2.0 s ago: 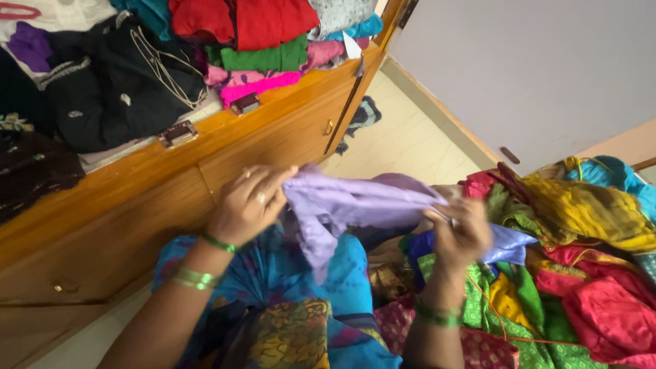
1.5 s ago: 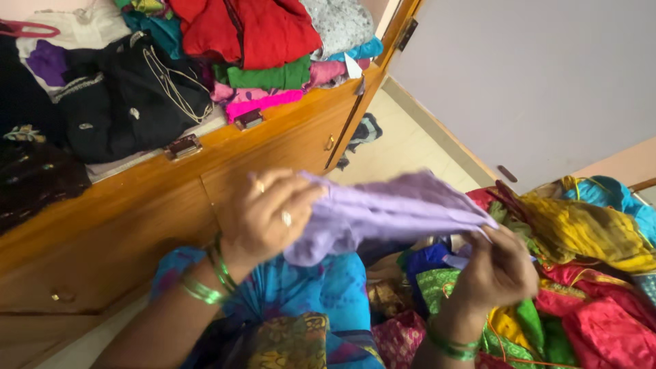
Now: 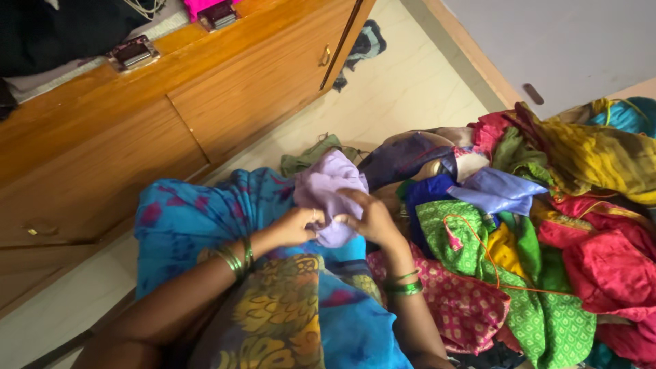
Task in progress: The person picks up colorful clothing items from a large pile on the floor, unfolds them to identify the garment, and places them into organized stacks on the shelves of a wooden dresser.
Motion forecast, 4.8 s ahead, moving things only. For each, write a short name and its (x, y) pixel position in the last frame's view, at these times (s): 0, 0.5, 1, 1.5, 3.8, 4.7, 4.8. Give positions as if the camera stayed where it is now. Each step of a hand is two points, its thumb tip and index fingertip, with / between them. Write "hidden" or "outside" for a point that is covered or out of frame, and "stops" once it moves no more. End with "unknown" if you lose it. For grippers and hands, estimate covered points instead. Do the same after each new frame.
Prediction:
yellow striped blouse with pink trim: (600, 159) (600, 159) (600, 159) (600, 159) (600, 159) (594, 179) (596, 178)
left hand: (318, 237)/(324, 229) (328, 249)/(329, 201) (336, 225)/(334, 219) (325, 192)/(325, 186) (251, 115)/(247, 106) (326, 183)/(326, 174) (327, 184)/(326, 174)
right hand: (337, 220)/(341, 193) (355, 227)/(360, 226) (338, 220)/(351, 180) (344, 213)/(343, 195) (446, 197)/(452, 190) (558, 184)/(562, 185) (558, 184)/(562, 184)

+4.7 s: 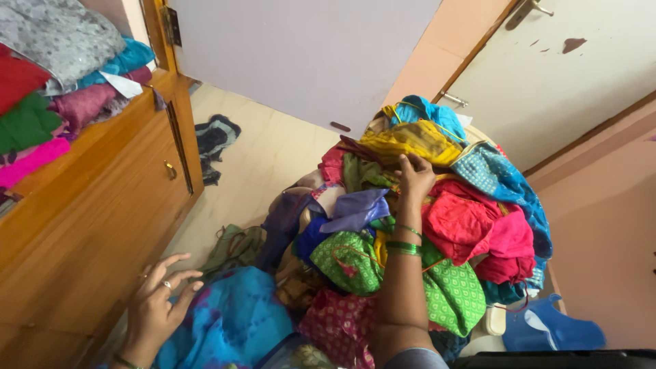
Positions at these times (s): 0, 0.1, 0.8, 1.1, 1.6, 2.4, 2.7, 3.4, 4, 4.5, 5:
yellow striped blouse with pink trim: (412, 144) (408, 145) (197, 296) (119, 287) outside (128, 319) (109, 303) (72, 304) (19, 268) outside outside
left hand: (200, 282)/(196, 273) (202, 282)/(196, 274) (209, 305)/(209, 278) (159, 282)/(161, 266) (2, 294)/(30, 264) (162, 279)/(146, 264) (127, 280)/(131, 273) (113, 254)/(115, 245) outside unknown
right hand: (404, 155)/(408, 153) (401, 157)/(404, 154) (173, 338)/(166, 316) (193, 291)/(193, 251) (206, 282)/(203, 262) (181, 243)/(175, 253) (177, 242)/(172, 251) (139, 255)/(132, 240) (176, 281)/(180, 273) (173, 286)/(169, 278) (189, 209)/(190, 208)

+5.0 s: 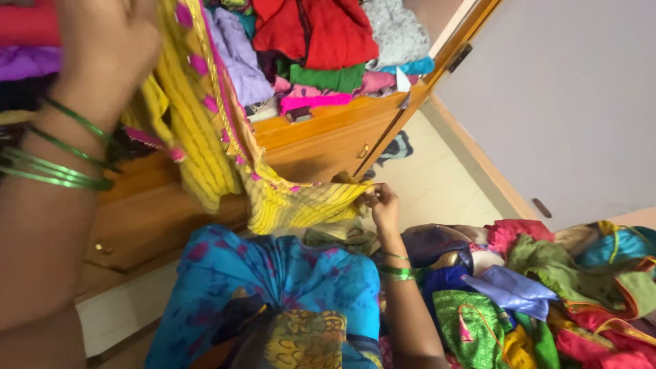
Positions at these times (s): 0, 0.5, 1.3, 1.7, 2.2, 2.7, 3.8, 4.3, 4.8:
yellow striped blouse with pink trim: (226, 144) (334, 219) (310, 230) (311, 244) (328, 228) (325, 243) (313, 240) (306, 251) (311, 255)
left hand: (139, 8)/(135, 13) (315, 211)/(322, 214) (298, 195)/(299, 195) (328, 246)/(329, 233) (324, 241)/(324, 229) (325, 245)/(325, 230) (312, 202)/(309, 198) (324, 215)/(321, 211) (334, 237)/(333, 220)
right hand: (367, 190)/(368, 190) (385, 206)/(377, 204) (358, 242)/(353, 236) (340, 251)/(339, 222) (357, 240)/(362, 232) (351, 233)/(355, 231) (345, 236)/(341, 226) (325, 241)/(329, 221) (324, 238)/(338, 213)

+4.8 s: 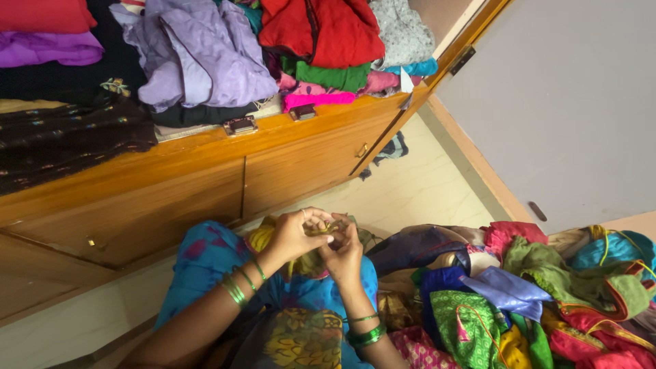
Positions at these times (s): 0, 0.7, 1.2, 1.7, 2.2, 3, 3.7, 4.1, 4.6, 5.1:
yellow striped blouse with pink trim: (305, 256) (306, 249) (311, 256) (325, 241) (330, 226) (327, 215) (330, 221) (329, 214) (335, 211) (371, 237)
left hand: (329, 238)/(328, 221) (312, 226)/(316, 207) (315, 238)/(324, 222) (319, 237)/(316, 221) (283, 206)/(288, 203) (334, 252)/(308, 234) (302, 237)/(298, 226) (283, 187)/(287, 181) (299, 166)/(301, 166) (352, 146)/(359, 140)
right hand: (319, 239)/(333, 214) (322, 237)/(330, 223) (326, 248)/(330, 242) (353, 220)/(358, 218) (370, 204)/(378, 202) (349, 201)/(361, 203) (368, 203)/(378, 204) (385, 195)/(394, 184) (420, 213)/(418, 203) (437, 202)/(438, 197)

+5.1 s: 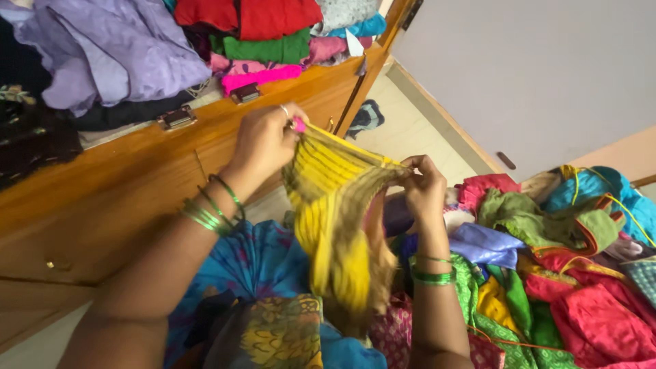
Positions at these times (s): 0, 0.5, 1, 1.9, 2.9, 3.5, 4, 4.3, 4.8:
yellow striped blouse with pink trim: (338, 215) (346, 218) (336, 272) (345, 273) (333, 246) (344, 157) outside (118, 37) (114, 38)
left hand: (300, 124)/(306, 116) (285, 273)/(295, 274) (328, 233)/(336, 233) (333, 324)/(332, 294) (314, 231)/(311, 226) (162, 127)/(128, 81) (173, 129)/(137, 80) (177, 127)/(141, 87) (175, 124)/(138, 76)
right hand: (402, 170)/(403, 165) (408, 269)/(399, 254) (385, 319)/(376, 311) (412, 285)/(410, 261) (334, 262)/(342, 257) (368, 158)/(352, 144) (165, 66)/(153, 32) (145, 83)/(137, 48) (97, 45)/(96, 15)

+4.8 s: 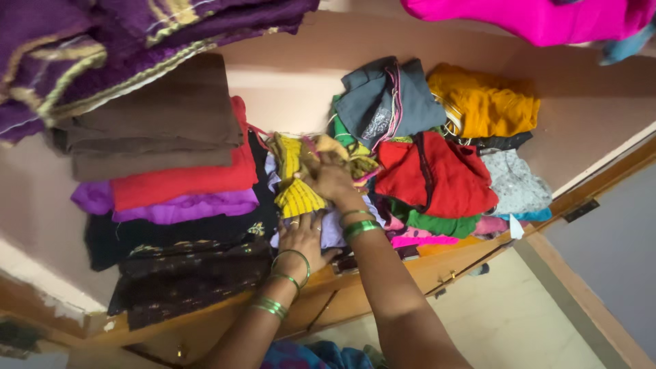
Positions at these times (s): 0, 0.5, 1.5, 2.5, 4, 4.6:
yellow striped blouse with pink trim: (310, 172) (312, 176) hidden hidden (370, 234) (370, 234)
left hand: (337, 253)/(321, 208) (335, 251)/(319, 211) (406, 325)/(402, 291) outside outside outside
right hand: (298, 177)/(302, 154) (297, 179)/(301, 159) outside outside outside outside/(462, 368)

